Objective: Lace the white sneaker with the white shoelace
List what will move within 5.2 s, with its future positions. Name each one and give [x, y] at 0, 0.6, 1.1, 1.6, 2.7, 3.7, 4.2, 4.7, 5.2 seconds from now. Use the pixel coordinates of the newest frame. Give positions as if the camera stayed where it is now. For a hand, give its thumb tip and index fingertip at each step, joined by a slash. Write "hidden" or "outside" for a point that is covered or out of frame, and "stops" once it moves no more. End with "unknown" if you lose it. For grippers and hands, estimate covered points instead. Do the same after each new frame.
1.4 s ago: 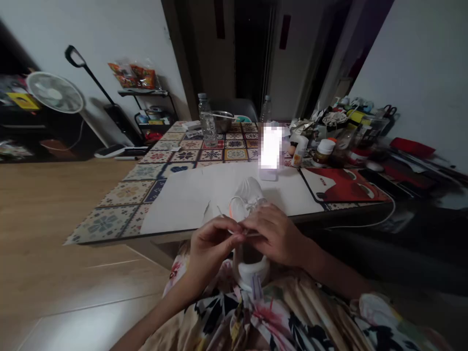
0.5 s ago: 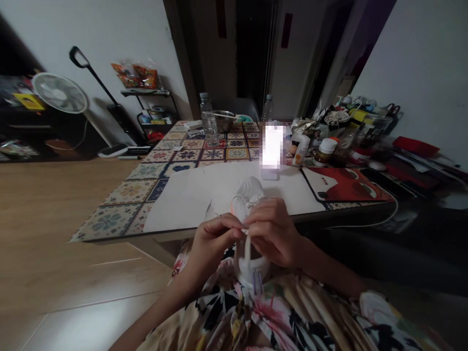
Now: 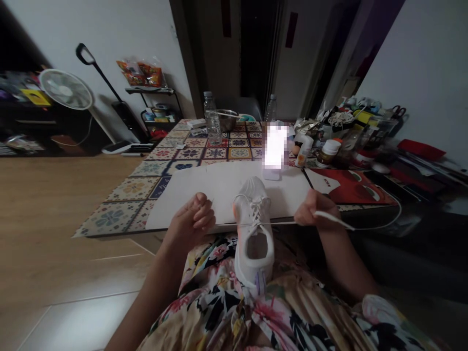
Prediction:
white shoelace: [256, 220] [255, 224] [254, 224] [253, 220] [255, 217] [252, 222] [254, 225] [255, 228] [255, 233]
left hand: [204, 201]/[201, 206] [236, 235]/[235, 242] [232, 241]/[228, 247] [242, 232]/[244, 235] [254, 225]/[252, 223] [251, 215]/[247, 213] [245, 211]/[239, 201] [247, 219]/[245, 222] [251, 239]/[249, 230]
right hand: [315, 214]/[310, 213] [277, 231]/[278, 235] [290, 213]/[289, 217] [259, 220]/[258, 221] [257, 224]/[251, 225] [258, 246]/[249, 256] [267, 200]/[263, 195] [269, 173]/[267, 163] [254, 255]/[263, 243]

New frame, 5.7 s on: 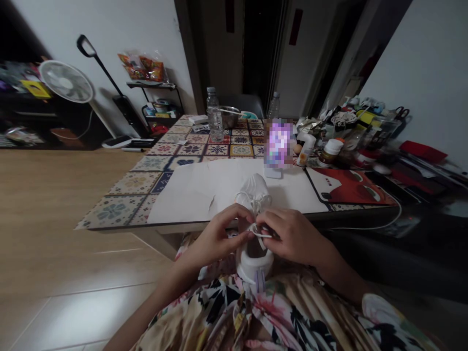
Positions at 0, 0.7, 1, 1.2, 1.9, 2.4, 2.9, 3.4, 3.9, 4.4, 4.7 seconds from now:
white shoelace: [257, 229] [257, 227] [258, 224] [261, 226] [258, 227] [252, 217] [257, 220] [258, 236] [252, 232] [256, 213] [257, 219]
left hand: [251, 234]/[252, 226] [253, 237]/[250, 225] [253, 234]/[254, 225] [254, 236]/[256, 231] [256, 229]/[255, 234] [219, 225]/[220, 235] [230, 241]/[232, 233] [256, 246]/[254, 250] [253, 241]/[255, 245] [225, 209]/[222, 215] [208, 199]/[204, 204]
right hand: [264, 235]/[258, 230] [279, 243]/[271, 249] [271, 232]/[266, 228] [265, 231]/[260, 231] [261, 229]/[265, 231] [270, 237]/[271, 237] [292, 208]/[291, 211] [264, 236]/[263, 244] [261, 240]/[254, 244] [294, 213]/[291, 216] [321, 205]/[313, 213]

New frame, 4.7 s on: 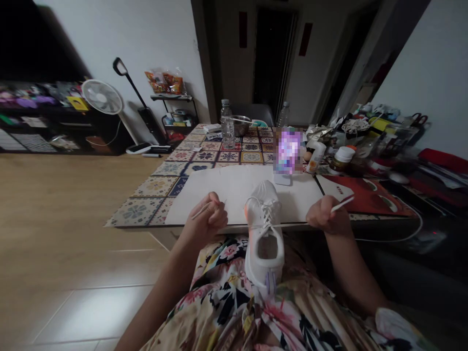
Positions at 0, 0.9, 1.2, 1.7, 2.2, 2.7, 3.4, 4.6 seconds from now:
left hand: [222, 202]/[218, 207] [245, 230]/[245, 233] [261, 229]/[258, 233] [270, 231]/[267, 216] [272, 230]/[260, 229] [270, 228]/[265, 226] [269, 225]/[261, 230] [254, 222]/[256, 227]
right hand: [331, 212]/[324, 221] [297, 233]/[291, 238] [274, 229]/[271, 230] [267, 228]/[267, 230] [272, 221]/[272, 218] [269, 225]/[268, 227] [269, 232]/[263, 232] [264, 231]/[264, 226]

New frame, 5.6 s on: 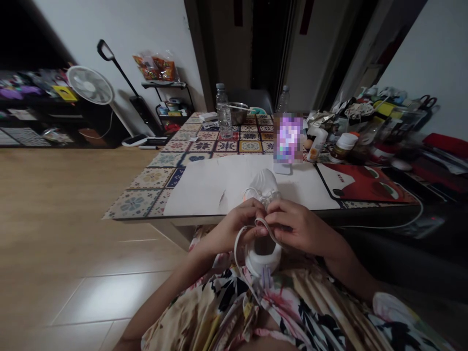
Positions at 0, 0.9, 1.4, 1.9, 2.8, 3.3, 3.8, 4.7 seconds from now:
white shoelace: [260, 221] [269, 212] [264, 229] [271, 227] [265, 220] [268, 202] [266, 215] [265, 212]
left hand: [270, 233]/[263, 232] [195, 208]/[198, 221] [268, 228]/[265, 228] [269, 236]/[276, 228] [269, 230]/[268, 229] [231, 190]/[228, 197] [238, 202]/[236, 207] [261, 216]/[258, 220]
right hand: [270, 231]/[262, 232] [349, 181]/[340, 191] [270, 239]/[266, 236] [275, 232]/[271, 236] [267, 231]/[266, 230] [319, 208]/[313, 211] [304, 215]/[307, 222] [276, 210]/[274, 212]

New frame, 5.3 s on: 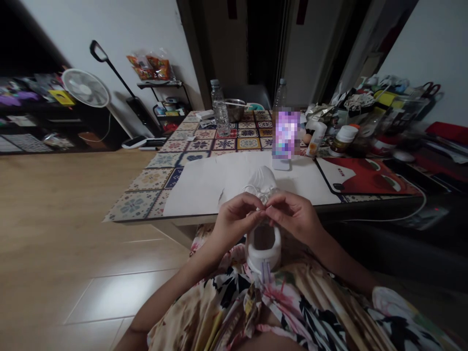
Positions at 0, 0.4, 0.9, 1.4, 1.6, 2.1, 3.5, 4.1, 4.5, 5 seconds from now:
white shoelace: [263, 205] [263, 205] [265, 207] [263, 207] [262, 209] [262, 208] [267, 217] [264, 224] [262, 217] [263, 228]
white sneaker: [263, 222] [263, 222] [263, 222] [263, 222] [262, 222] [263, 222] [263, 227] [259, 229] stops
left hand: [269, 214]/[261, 213] [267, 212]/[258, 212] [266, 212]/[265, 210] [265, 213]/[263, 214] [263, 206]/[260, 207] [261, 197]/[257, 186] [264, 223]/[262, 230] [228, 231]/[230, 241] [219, 256]/[218, 268] [269, 241]/[264, 229]
right hand: [265, 213]/[267, 211] [264, 213]/[262, 207] [264, 217]/[266, 218] [270, 218]/[262, 220] [265, 229]/[265, 233] [264, 244]/[267, 249] [269, 227]/[266, 230] [310, 230]/[306, 237] [308, 197]/[311, 195] [271, 238]/[263, 235]

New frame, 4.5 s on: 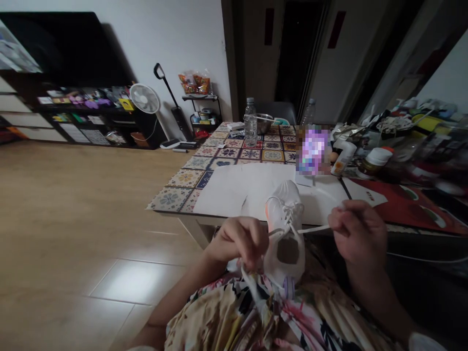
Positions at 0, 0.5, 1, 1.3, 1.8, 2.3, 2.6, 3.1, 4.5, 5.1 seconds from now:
white shoelace: [291, 226] [289, 237] [291, 238] [286, 230] [291, 231] [289, 225] [287, 225] [289, 227] [288, 217] [288, 222]
left hand: [251, 255]/[246, 267] [296, 251]/[290, 239] [299, 256]/[294, 254] [294, 243]/[285, 242] [285, 225]/[278, 228] [251, 206]/[248, 211] [273, 223]/[270, 231] [274, 228]/[271, 232] [290, 223]/[280, 223] [289, 223]/[283, 225]
right hand: [338, 214]/[341, 213] [296, 250]/[288, 244] [300, 238]/[301, 239] [295, 241]/[290, 243] [309, 236]/[306, 237] [347, 224]/[347, 235] [303, 234]/[307, 238] [320, 232]/[315, 236] [293, 222]/[285, 217] [287, 228]/[287, 225]

